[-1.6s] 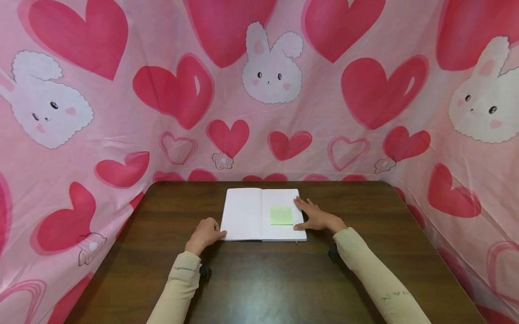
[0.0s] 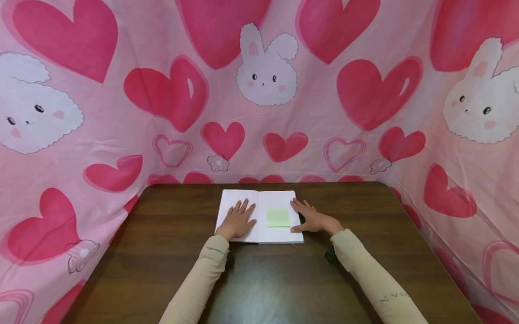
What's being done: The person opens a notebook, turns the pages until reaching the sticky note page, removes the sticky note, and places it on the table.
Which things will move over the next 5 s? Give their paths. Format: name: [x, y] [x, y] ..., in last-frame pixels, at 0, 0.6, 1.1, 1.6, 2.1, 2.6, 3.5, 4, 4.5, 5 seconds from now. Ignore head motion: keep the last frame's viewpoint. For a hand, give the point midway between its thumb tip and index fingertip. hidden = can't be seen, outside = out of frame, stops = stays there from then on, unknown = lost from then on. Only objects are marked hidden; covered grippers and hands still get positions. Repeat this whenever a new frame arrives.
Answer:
light green sticky note: [278, 218] [278, 218] [278, 218] [272, 220] [270, 218] [271, 215] [275, 209] [278, 208] [284, 206] [293, 201]
right hand: [292, 217] [292, 217] [285, 219] [272, 222] [272, 223] [271, 219] [276, 212] [281, 211] [291, 210] [298, 202]

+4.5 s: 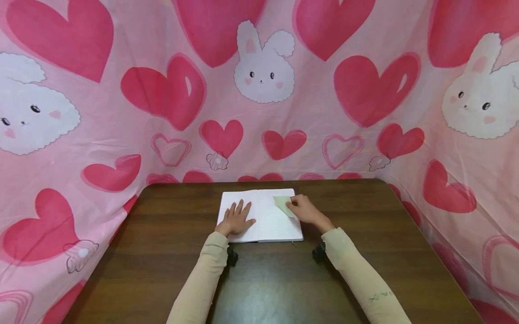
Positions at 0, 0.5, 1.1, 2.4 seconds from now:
light green sticky note: [283, 204] [292, 199] [307, 197] [309, 206]
right hand: [289, 208] [297, 200] [311, 198] [313, 218]

